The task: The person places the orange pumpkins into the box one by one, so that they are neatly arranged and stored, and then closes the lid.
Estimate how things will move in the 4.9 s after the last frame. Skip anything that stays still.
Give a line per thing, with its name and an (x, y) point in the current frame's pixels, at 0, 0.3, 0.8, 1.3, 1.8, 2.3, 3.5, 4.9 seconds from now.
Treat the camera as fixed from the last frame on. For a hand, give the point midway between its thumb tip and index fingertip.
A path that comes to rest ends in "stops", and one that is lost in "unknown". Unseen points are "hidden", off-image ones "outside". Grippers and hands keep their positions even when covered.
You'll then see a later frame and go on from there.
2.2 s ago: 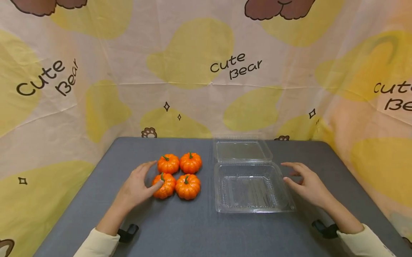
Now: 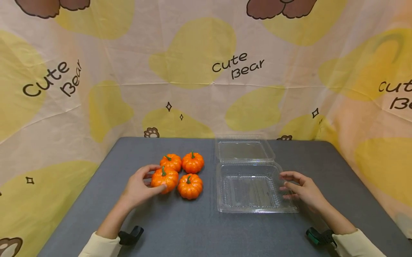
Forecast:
small orange pumpkin: (165, 180) (172, 176) (188, 174) (203, 174) (222, 177) (238, 180) (266, 191) (266, 194)
left hand: (161, 177) (168, 174) (184, 172) (200, 172) (220, 174) (237, 178) (265, 190) (264, 186)

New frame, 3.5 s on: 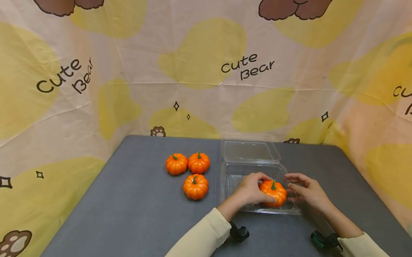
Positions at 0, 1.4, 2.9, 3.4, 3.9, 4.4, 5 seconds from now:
left hand: (272, 192) (272, 188) (216, 167) (201, 175) (195, 181) (192, 183) (192, 184)

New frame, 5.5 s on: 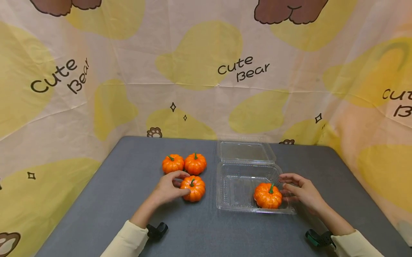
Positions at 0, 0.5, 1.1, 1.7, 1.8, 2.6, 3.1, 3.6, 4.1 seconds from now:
small orange pumpkin: (193, 188) (195, 183) (214, 176) (230, 178) (232, 180) (242, 192) stops
left hand: (187, 185) (190, 179) (209, 172) (225, 175) (228, 176) (239, 188) stops

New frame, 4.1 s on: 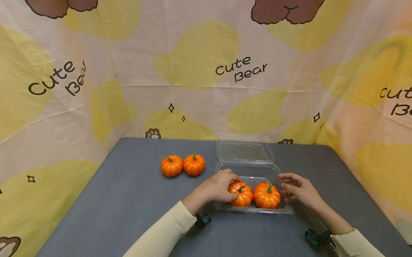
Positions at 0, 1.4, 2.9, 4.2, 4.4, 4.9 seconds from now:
left hand: (236, 190) (223, 166) (179, 155) (170, 161) stops

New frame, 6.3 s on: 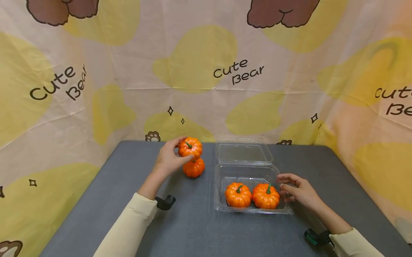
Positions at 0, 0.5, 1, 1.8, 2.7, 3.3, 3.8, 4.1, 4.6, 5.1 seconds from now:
small orange pumpkin: (190, 148) (205, 150) (219, 151) (242, 160) (256, 169) (259, 172) stops
left hand: (188, 146) (201, 147) (216, 149) (239, 157) (254, 169) (258, 171) stops

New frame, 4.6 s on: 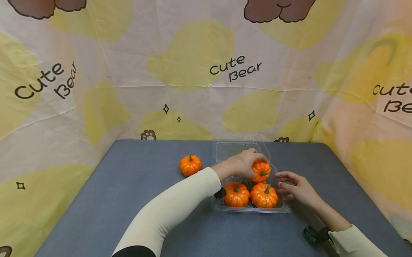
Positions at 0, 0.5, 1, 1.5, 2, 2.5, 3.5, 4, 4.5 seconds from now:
left hand: (260, 170) (259, 169) (258, 173) (259, 174) (261, 170) (251, 163) (218, 147) (199, 142) (186, 150)

